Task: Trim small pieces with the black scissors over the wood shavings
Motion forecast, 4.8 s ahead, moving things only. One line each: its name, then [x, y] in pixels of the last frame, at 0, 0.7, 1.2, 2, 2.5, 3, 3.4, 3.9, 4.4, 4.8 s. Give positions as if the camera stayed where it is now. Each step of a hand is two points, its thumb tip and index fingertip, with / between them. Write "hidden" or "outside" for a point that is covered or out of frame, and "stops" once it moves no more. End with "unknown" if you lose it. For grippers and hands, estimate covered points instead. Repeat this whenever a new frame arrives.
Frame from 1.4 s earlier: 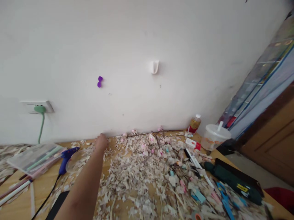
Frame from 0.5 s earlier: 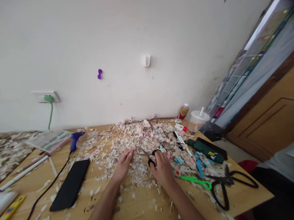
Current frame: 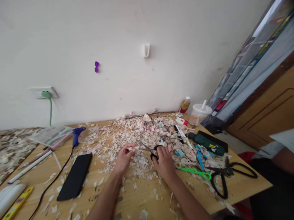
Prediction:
small pale shaving: [134, 148] [133, 150] [132, 147] [135, 150] [131, 147] [143, 147] [147, 151] [143, 149] [139, 148] [132, 146]
left hand: [135, 149]/[134, 146] [134, 150]/[132, 146] [135, 150]/[134, 147] [142, 153]/[142, 148] [132, 146]/[136, 146] [141, 150]/[141, 142] [148, 154]/[146, 143] [146, 152]/[143, 146] [140, 148]/[138, 147] [130, 145]/[129, 144]
right hand: [155, 155]/[155, 149] [157, 156]/[154, 153] stops

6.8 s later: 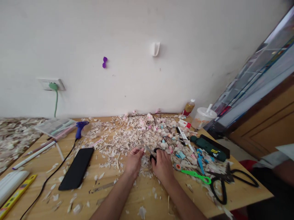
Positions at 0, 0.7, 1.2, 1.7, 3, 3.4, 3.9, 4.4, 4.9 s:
small black-handled scissors: [153, 155] [161, 151] [156, 168] [147, 164] [187, 189] [149, 156] [153, 153] [155, 146] [150, 164]
small pale shaving: [143, 149] [144, 151] [140, 146] [131, 147] [141, 146] [140, 148] [148, 156] [147, 152] [141, 146]
left hand: [144, 149]/[143, 149] [145, 150]/[143, 146] [140, 146]/[142, 145] [131, 144]/[133, 143] [142, 150]/[140, 142] [142, 150]/[139, 142] [150, 161]/[148, 147] [146, 154]/[147, 151] [142, 148]/[139, 144]
right hand: [155, 158]/[155, 153] [164, 154]/[163, 151] [158, 171]/[159, 164] [140, 170]/[144, 162] [174, 188]/[172, 181] [146, 162]/[148, 161] [149, 157]/[150, 154] [150, 150]/[151, 147] [148, 168]/[150, 168]

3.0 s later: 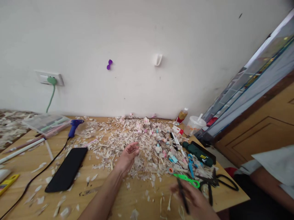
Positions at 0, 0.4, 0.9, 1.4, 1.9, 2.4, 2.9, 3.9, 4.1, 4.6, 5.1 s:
small black-handled scissors: [181, 191] [145, 159] [149, 156] [152, 149] [146, 167] stops
small pale shaving: [138, 148] [137, 150] [145, 158] [144, 154] [139, 148] [139, 151] stops
left hand: [140, 152]/[137, 144] [139, 152]/[137, 144] [147, 163]/[145, 149] [144, 156]/[144, 153] [140, 150]/[137, 146] stops
right hand: [169, 189]/[167, 183] [143, 164]/[144, 163] [145, 160]/[146, 157] [147, 152]/[148, 150] [144, 171]/[146, 171] [146, 168]/[146, 172] [146, 168]/[147, 169] [147, 168]/[147, 168] [147, 168]/[147, 169] [146, 168]/[146, 170] [147, 168]/[147, 171]

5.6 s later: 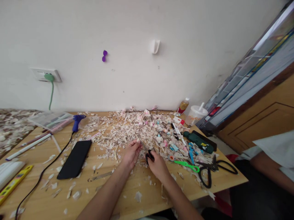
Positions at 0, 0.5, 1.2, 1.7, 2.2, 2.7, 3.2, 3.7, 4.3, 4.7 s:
small pale shaving: [139, 141] [140, 141] [141, 142] [141, 142] [141, 143] [141, 143] [142, 143] [143, 145] stops
left hand: [141, 141]/[140, 142] [141, 142]/[140, 142] [143, 143]/[143, 144] stops
right hand: [148, 156]/[147, 158] [148, 155]/[148, 156] [150, 156]/[149, 155] [152, 156]/[150, 155] [152, 156]/[152, 156] stops

